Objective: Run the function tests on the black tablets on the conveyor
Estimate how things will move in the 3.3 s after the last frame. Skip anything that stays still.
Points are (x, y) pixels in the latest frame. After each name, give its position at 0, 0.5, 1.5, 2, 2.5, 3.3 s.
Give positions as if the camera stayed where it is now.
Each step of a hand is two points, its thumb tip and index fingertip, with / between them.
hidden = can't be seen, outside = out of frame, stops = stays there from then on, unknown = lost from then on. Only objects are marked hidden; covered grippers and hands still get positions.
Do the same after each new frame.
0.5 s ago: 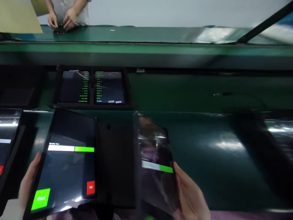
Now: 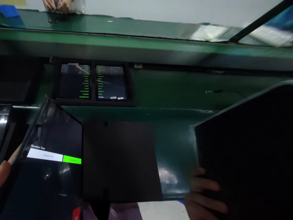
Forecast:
black tablet: (65, 158) (58, 158) (15, 180) (21, 194) (31, 218) (31, 218)
black tablet: hidden (126, 154) (178, 157) stops
black two-slot tray: (108, 162) (108, 162) (32, 212) outside outside outside
black tablet: (4, 125) (4, 125) (4, 125) (4, 125) (4, 125) (88, 140)
black two-slot tray: (11, 144) (11, 144) (11, 144) (11, 144) outside (47, 179)

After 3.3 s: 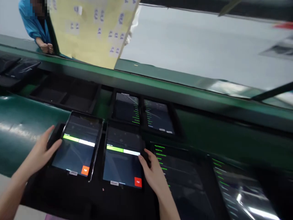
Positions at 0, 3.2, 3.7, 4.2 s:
black tablet: (79, 144) (89, 126) (80, 137) (92, 139)
black tablet: (124, 155) (124, 147) (119, 148) (131, 152)
black two-slot tray: (94, 177) (98, 163) (93, 168) (104, 174)
left hand: (62, 142)/(55, 127) (84, 134)/(76, 114) (55, 142)/(54, 127) (71, 150)/(71, 129)
right hand: (141, 155)/(144, 150) (143, 152)/(147, 153) (136, 168)/(149, 158) (139, 169)/(157, 160)

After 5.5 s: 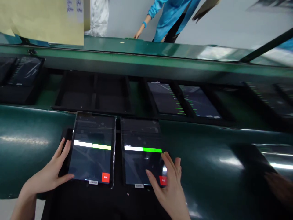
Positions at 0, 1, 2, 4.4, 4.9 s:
black tablet: (93, 148) (93, 148) (97, 155) (95, 153) (117, 124)
black tablet: (143, 152) (143, 152) (151, 156) (207, 180) (193, 133)
black two-slot tray: (117, 186) (116, 186) (127, 178) (137, 174) (149, 149)
left hand: (72, 170)/(69, 143) (72, 168)/(69, 142) (87, 124)/(79, 116) (66, 114)/(68, 110) unknown
right hand: (148, 171)/(162, 154) (137, 171)/(148, 153) (164, 127)/(159, 122) (282, 132)/(232, 131) unknown

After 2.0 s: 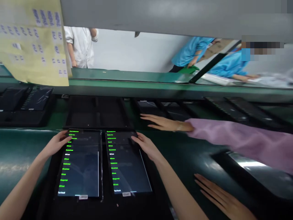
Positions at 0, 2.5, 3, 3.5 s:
black tablet: (81, 164) (75, 157) (95, 135) (107, 121)
black tablet: (127, 163) (140, 165) (144, 138) (146, 124)
black two-slot tray: (105, 183) (105, 171) (117, 153) (125, 140)
left hand: (72, 137)/(68, 132) (54, 128)/(58, 126) unknown
right hand: (132, 136)/(132, 133) (171, 131)/(160, 134) unknown

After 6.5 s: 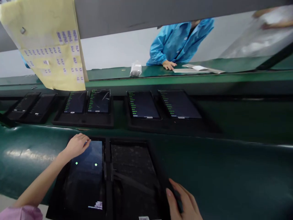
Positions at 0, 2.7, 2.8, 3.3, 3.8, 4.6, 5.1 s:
black tablet: (85, 176) (85, 185) (87, 187) (87, 187) (87, 173) stops
black tablet: (135, 182) (139, 187) (140, 187) (141, 185) (140, 183) stops
black two-slot tray: (108, 178) (111, 185) (111, 187) (112, 186) (113, 179) stops
left hand: (89, 140)/(89, 142) (44, 188)/(51, 182) (48, 190)/(52, 175) outside/(61, 193) (53, 177)/(37, 161) (83, 141)/(75, 135) (93, 141)/(94, 141)
right hand: (169, 192)/(168, 183) (148, 153)/(146, 150) (148, 155)/(147, 152) (147, 157)/(149, 153) (147, 170)/(142, 166) (149, 157)/(146, 156) (135, 148)/(132, 146)

